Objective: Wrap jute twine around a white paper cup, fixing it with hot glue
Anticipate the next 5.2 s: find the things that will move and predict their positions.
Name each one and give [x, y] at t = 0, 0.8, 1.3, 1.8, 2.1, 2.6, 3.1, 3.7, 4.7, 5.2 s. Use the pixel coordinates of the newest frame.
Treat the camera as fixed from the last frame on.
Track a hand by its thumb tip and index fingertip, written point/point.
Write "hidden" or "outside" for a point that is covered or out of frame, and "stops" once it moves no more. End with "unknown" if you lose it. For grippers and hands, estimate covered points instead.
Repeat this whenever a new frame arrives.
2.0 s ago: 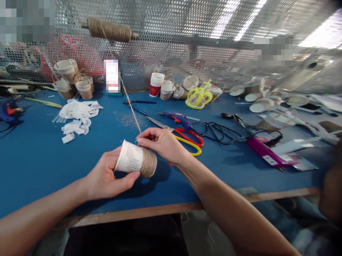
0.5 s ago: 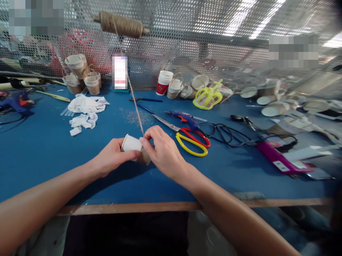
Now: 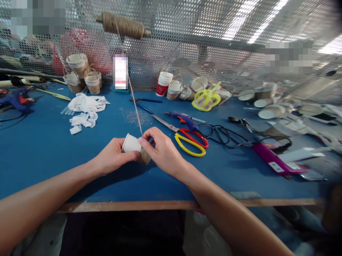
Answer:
white paper cup partly wrapped in twine: [136, 148] [154, 176] [152, 190] [139, 150] [139, 149] [135, 142] stops
blue hot glue gun: [183, 119] [183, 119] [183, 119] [186, 120] [185, 115] [179, 124] [173, 135] [173, 140] [174, 142] [175, 138]
jute twine strand: [137, 111] [141, 108] [123, 110] stops
left hand: [141, 154]/[140, 153] [151, 191]/[155, 199] [150, 210]/[150, 205] [144, 155]/[146, 151] [143, 156]/[145, 151] [139, 149]/[142, 145] [137, 147]/[139, 145] [137, 146]/[140, 144] [137, 147]/[141, 144] [137, 149]/[138, 143]
right hand: [141, 139]/[144, 142] [141, 92]/[132, 89] [147, 178]/[144, 180] [187, 113]/[189, 117] [184, 117]/[186, 121] [167, 135]/[168, 137] [164, 146]/[175, 152] [166, 148]/[170, 152] [167, 150]/[169, 154] [167, 147]/[174, 153]

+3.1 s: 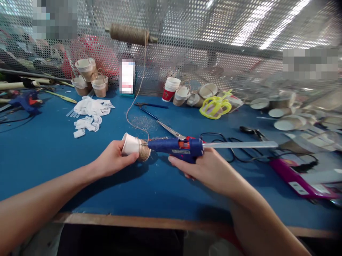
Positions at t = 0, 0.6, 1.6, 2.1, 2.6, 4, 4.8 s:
left hand: [140, 155]/[142, 153] [140, 155]/[143, 151] [139, 156]/[144, 152] [140, 157]/[140, 150] [139, 158]/[141, 150] [139, 158]/[140, 146] [139, 158]/[140, 146]

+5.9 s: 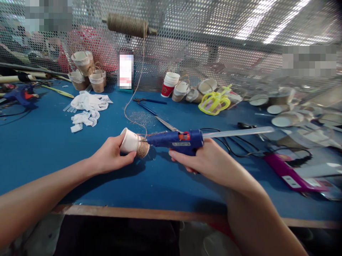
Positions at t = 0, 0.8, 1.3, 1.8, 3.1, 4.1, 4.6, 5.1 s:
white paper cup partly wrapped in twine: [135, 144] [134, 143] [135, 144] [136, 144] [143, 158] stops
blue hot glue gun: [178, 140] [176, 147] [176, 137] [185, 118] [189, 124] stops
jute twine strand: [125, 110] [125, 110] [125, 110] [125, 110] [137, 122] [144, 119] stops
left hand: [136, 153]/[136, 144] [136, 152]/[141, 140] [135, 153]/[136, 145] [136, 154]/[136, 146] [139, 170]/[141, 162] [142, 168]/[142, 160] stops
right hand: [168, 151]/[175, 158] [168, 157]/[174, 163] [166, 149]/[174, 156] [176, 129]/[182, 130] [147, 137]/[148, 139] [153, 133]/[155, 136] [148, 137]/[150, 140] [146, 140]/[147, 143]

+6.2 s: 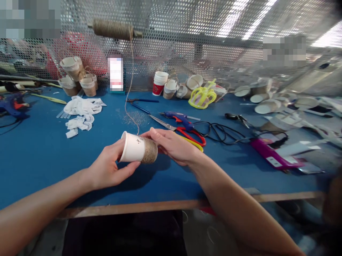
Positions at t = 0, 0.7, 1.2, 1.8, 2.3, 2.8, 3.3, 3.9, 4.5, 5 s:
white paper cup partly wrapped in twine: [139, 149] [131, 146] [130, 145] [131, 148] [132, 146] [131, 142] stops
blue hot glue gun: [180, 119] [180, 119] [180, 119] [177, 118] [181, 105] [170, 128] [169, 137] [169, 142] [168, 146] [171, 140]
left hand: [137, 163]/[142, 149] [136, 145]/[136, 141] [133, 138]/[136, 139] [135, 142]/[139, 141] [132, 152]/[139, 142] [133, 145]/[136, 139] [134, 145]/[137, 138] [133, 145]/[138, 136] [132, 143]/[136, 136] [133, 145]/[136, 139]
right hand: [147, 130]/[140, 142] [135, 155]/[135, 138] [136, 147]/[137, 135] [178, 119]/[181, 119] [180, 115]/[183, 116] [161, 141]/[167, 144] [163, 148]/[173, 153] [164, 150]/[169, 156] [163, 153]/[164, 156] [164, 147]/[166, 149]

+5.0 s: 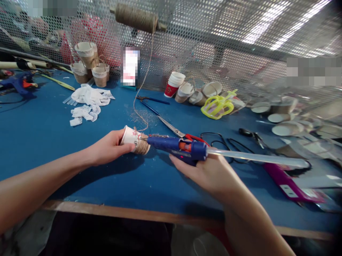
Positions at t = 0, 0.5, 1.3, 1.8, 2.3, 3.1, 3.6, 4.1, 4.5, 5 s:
blue hot glue gun: [181, 147] [181, 147] [182, 146] [182, 145] [180, 148] [178, 154] [181, 149] [182, 145] [180, 142] [179, 141]
right hand: [172, 154]/[173, 156] [174, 154]/[183, 165] stops

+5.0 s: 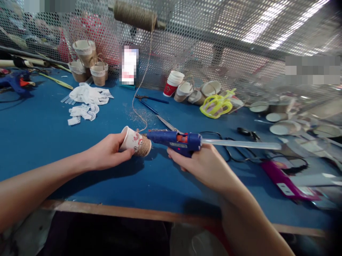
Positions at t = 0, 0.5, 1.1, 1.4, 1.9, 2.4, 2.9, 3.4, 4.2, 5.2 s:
white paper cup partly wrapped in twine: [136, 142] [136, 142] [136, 142] [136, 142] [135, 141] [135, 139] [137, 144] [139, 150] [139, 154] [140, 155]
blue hot glue gun: [177, 140] [180, 142] [179, 142] [181, 143] [194, 135] [194, 112] [193, 122] stops
jute twine strand: [133, 105] [133, 105] [133, 105] [133, 105] [133, 105] [133, 105] [133, 105] [134, 108] [149, 115] [147, 118]
right hand: [171, 149]/[180, 159] [171, 151]/[181, 161] [172, 151]/[183, 163] [173, 152]/[184, 164] [175, 149]/[181, 153] [189, 115]/[192, 123] [156, 120]/[155, 134] [138, 133]/[139, 138] [155, 127]/[156, 119] [153, 130]/[153, 126]

